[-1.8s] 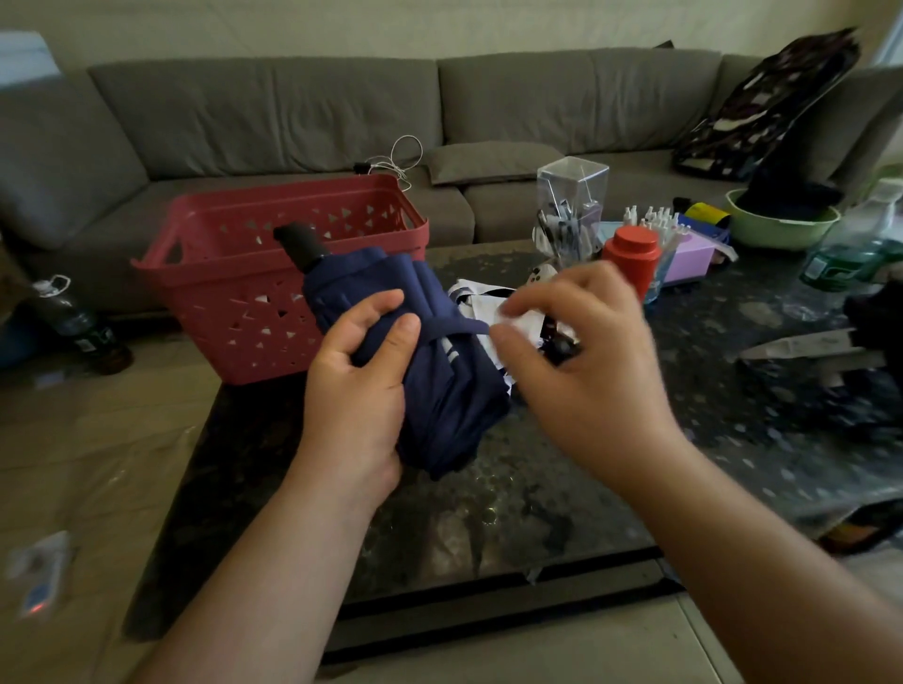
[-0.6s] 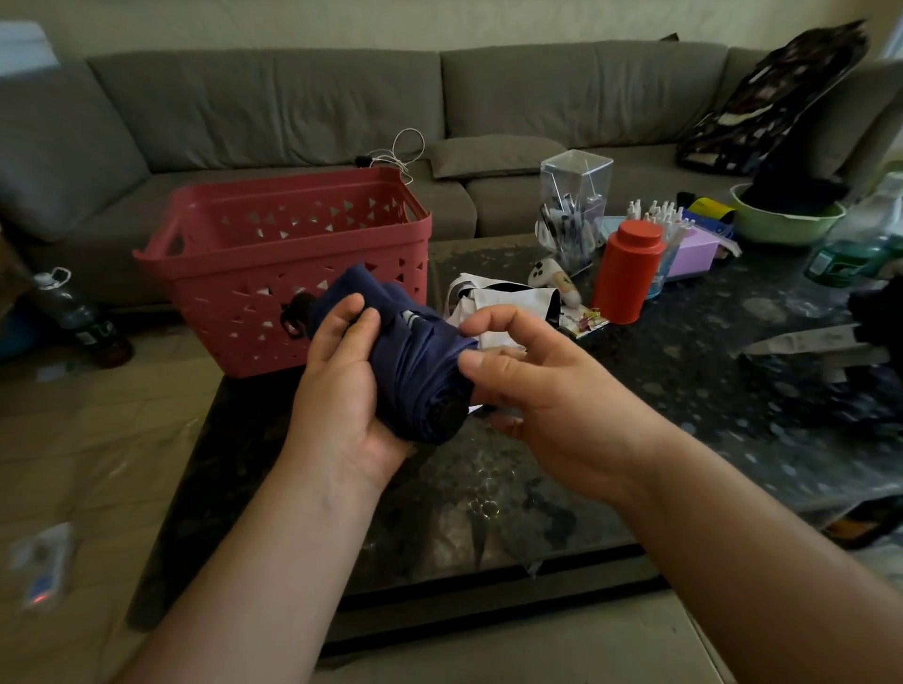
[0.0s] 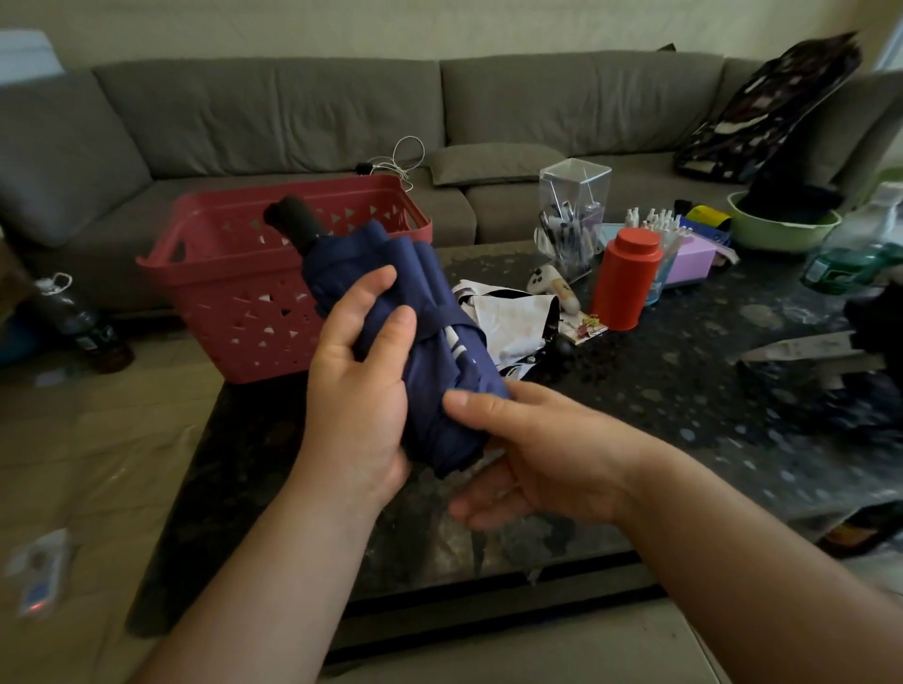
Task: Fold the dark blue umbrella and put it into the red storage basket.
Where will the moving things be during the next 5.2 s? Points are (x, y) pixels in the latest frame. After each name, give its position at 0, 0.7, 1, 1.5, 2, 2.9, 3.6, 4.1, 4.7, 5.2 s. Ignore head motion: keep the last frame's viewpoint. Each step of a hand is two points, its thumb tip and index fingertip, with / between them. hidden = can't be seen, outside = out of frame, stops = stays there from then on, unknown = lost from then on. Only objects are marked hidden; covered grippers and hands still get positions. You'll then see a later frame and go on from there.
dark blue folding umbrella: (409, 336) (396, 339) (419, 344) (415, 334) (435, 341) (440, 340) (470, 332) (437, 334) (454, 348) (435, 342)
left hand: (405, 310)/(398, 271) (376, 289)/(358, 247) (406, 295)/(391, 251) (413, 312)/(396, 256) (441, 324)/(429, 267) (452, 329)/(409, 224) (459, 327)/(464, 233) (459, 326)/(420, 240) (454, 348)/(450, 261) (461, 340)/(422, 266)
right hand: (444, 407)/(426, 408) (464, 371)/(469, 366) (472, 303)/(479, 294) (513, 343)/(533, 341) (521, 307)/(530, 329) (455, 343)/(424, 362) (505, 318)/(510, 348) (500, 315)/(499, 338) (510, 319)/(495, 353) (483, 331)/(472, 371)

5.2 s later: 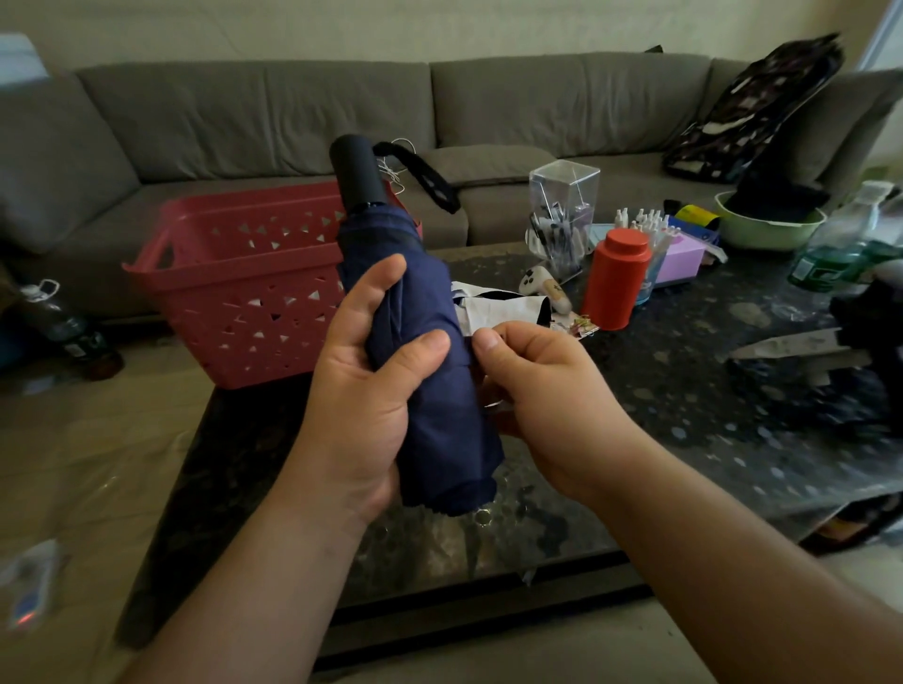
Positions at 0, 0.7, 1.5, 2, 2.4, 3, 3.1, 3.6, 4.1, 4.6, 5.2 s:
dark blue folding umbrella: (423, 346) (454, 378) (403, 321) (410, 327) (422, 332) (416, 342) (409, 341) (389, 353) (391, 360) (382, 364) (395, 358)
left hand: (450, 342)/(409, 269) (439, 325)/(420, 267) (391, 310)/(397, 282) (384, 318)/(385, 286) (402, 324)/(405, 291) (418, 313)/(379, 250) (398, 310)/(371, 251) (376, 307)/(332, 253) (382, 314)/(361, 256) (367, 317)/(337, 265) (388, 317)/(360, 250)
right hand: (472, 333)/(461, 373) (472, 331)/(443, 347) (452, 344)/(475, 365) (474, 327)/(494, 360) (453, 333)/(468, 364) (439, 356)/(415, 382) (434, 388)/(428, 382) (441, 387)/(440, 358) (453, 391)/(441, 379) (441, 396)/(431, 397) (446, 380)/(436, 375)

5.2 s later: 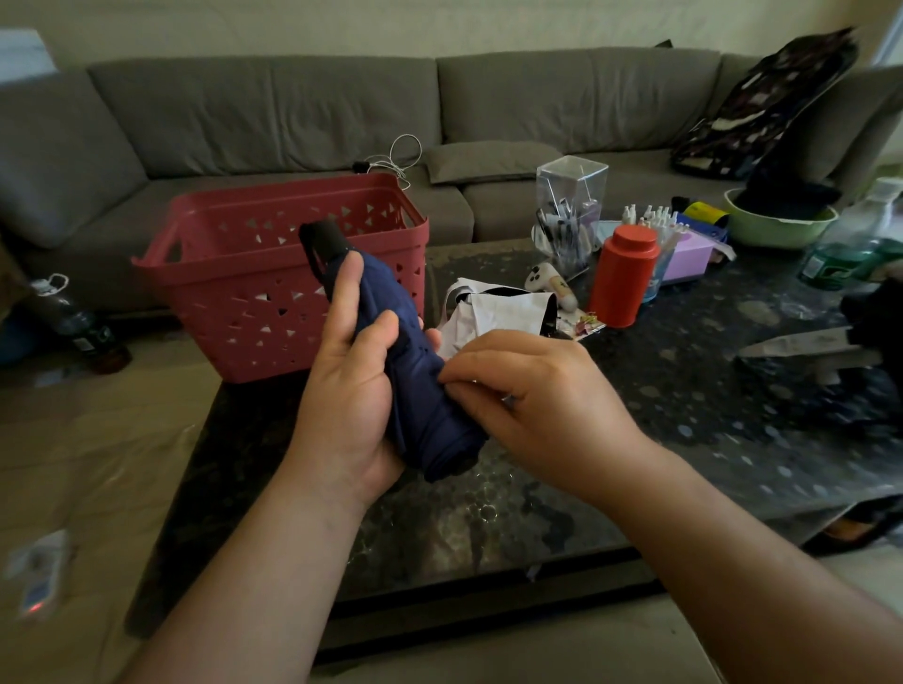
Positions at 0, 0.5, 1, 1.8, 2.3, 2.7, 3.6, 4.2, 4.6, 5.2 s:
dark blue folding umbrella: (402, 353) (392, 361) (459, 386) (476, 390) (493, 396) (399, 334) (395, 314) (393, 317) (404, 315) (404, 312)
left hand: (395, 312)/(368, 245) (378, 312)/(372, 262) (472, 366)/(411, 251) (525, 401)/(452, 268) (507, 385)/(493, 318) (438, 349)/(418, 308) (413, 320)/(341, 273) (418, 316)/(374, 284) (429, 324)/(387, 279) (403, 310)/(407, 288)
right hand: (453, 375)/(444, 370) (452, 376)/(436, 378) (488, 318)/(493, 328) (481, 314)/(453, 344) (484, 315)/(481, 329) (456, 409)/(462, 394) (465, 353)/(460, 367) (457, 353)/(460, 373) (461, 361)/(462, 380) (449, 375)/(452, 381)

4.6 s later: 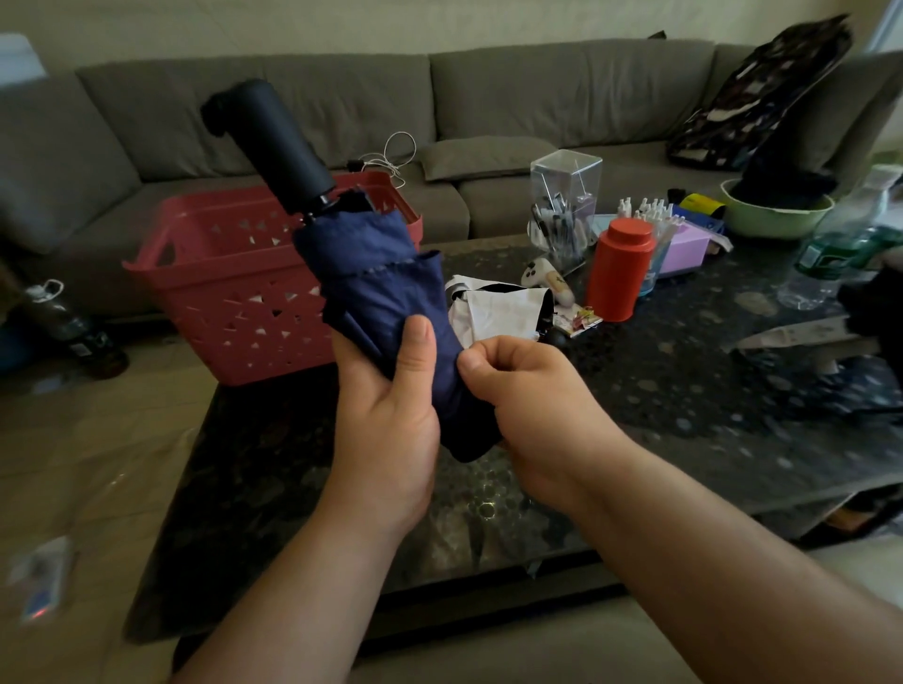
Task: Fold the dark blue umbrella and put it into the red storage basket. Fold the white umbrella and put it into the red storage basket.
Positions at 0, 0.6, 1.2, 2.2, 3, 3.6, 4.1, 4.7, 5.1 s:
dark blue folding umbrella: (395, 313) (395, 311) (350, 321) (387, 321) (515, 369) (503, 358) (378, 290) (271, 204) (289, 251)
left hand: (421, 322)/(377, 277) (394, 309)/(399, 286) (382, 313)/(336, 294) (389, 301)/(390, 297) (507, 405)/(492, 348) (509, 437)/(480, 329) (307, 339)/(304, 280) (199, 222)/(184, 199) (229, 260)/(227, 268)
right hand: (455, 359)/(455, 378) (442, 373)/(445, 379) (418, 401)/(454, 415) (435, 404)/(439, 397) (512, 308)/(510, 313) (517, 296)/(523, 301) (500, 238)/(529, 221) (363, 185)/(367, 185) (357, 232)/(358, 233)

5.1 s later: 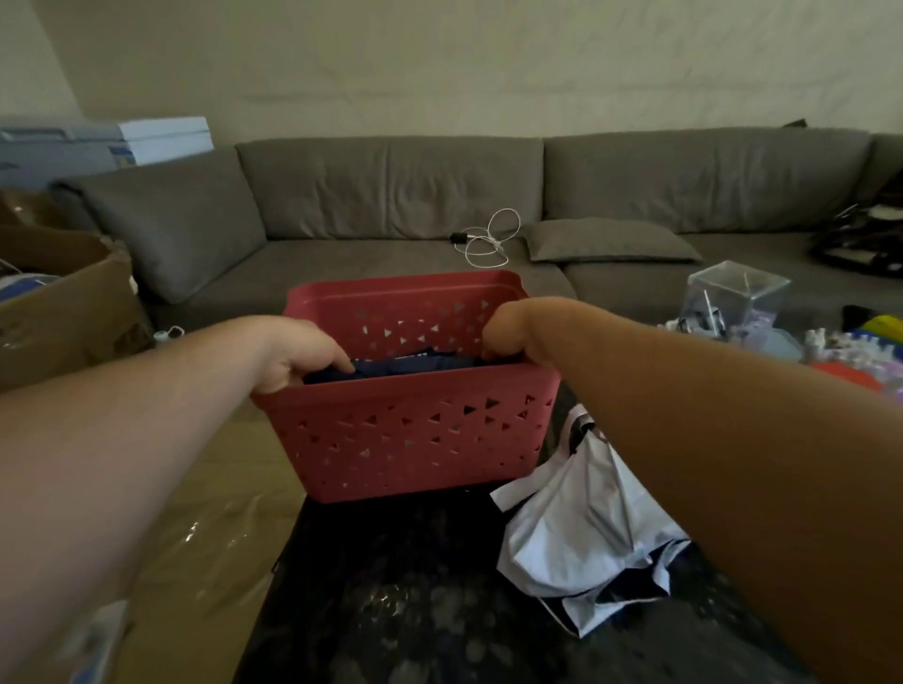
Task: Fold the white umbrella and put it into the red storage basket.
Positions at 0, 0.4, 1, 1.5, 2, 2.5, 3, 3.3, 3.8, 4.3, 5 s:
white folding umbrella: (590, 525) (590, 525) (590, 525) (645, 492) (682, 518) outside outside (595, 579) (669, 599) (682, 562) (870, 597)
left hand: (346, 371)/(341, 378) (377, 324)/(388, 289) (624, 539)/(627, 493) (637, 537)/(627, 473) (685, 581)/(669, 484) (875, 662)/(806, 481) outside/(662, 634) (546, 544)/(511, 540) (649, 594)/(619, 519) (590, 511)/(583, 476) (786, 643)/(840, 546)
right hand: (487, 353)/(484, 348) (520, 328)/(494, 318) (720, 594)/(707, 557) (710, 531)/(741, 501) (736, 505)/(709, 506) outside/(900, 607) outside/(732, 618) (823, 579)/(819, 572) (745, 617)/(658, 570) (853, 672)/(683, 532) (821, 593)/(697, 536)

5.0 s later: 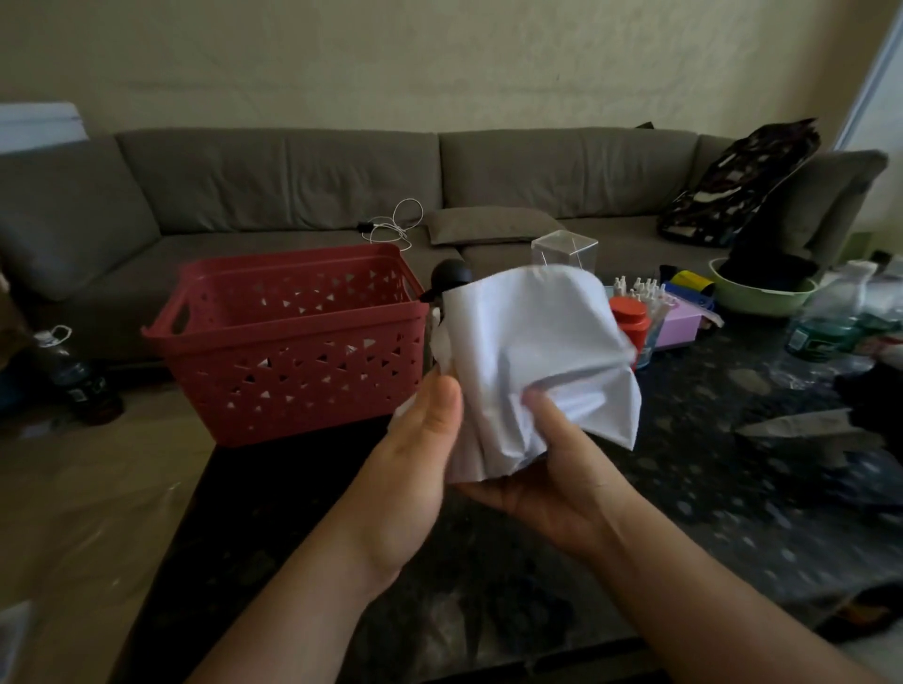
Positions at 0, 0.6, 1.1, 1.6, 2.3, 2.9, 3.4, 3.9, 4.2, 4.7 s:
white folding umbrella: (515, 367) (532, 364) (464, 311) (351, 364) (394, 383) (454, 428) (498, 400) (514, 412) (537, 447) (536, 439)
left hand: (451, 377)/(499, 342) (334, 346)/(396, 341) (576, 423)/(450, 319) (377, 382)/(395, 385) (382, 346)/(430, 357) (428, 376)/(473, 383) (404, 362)/(396, 355) (440, 435)/(458, 395) (403, 426)/(425, 401) (392, 435)/(418, 403)
right hand: (512, 383)/(476, 384) (589, 346)/(542, 346) unknown

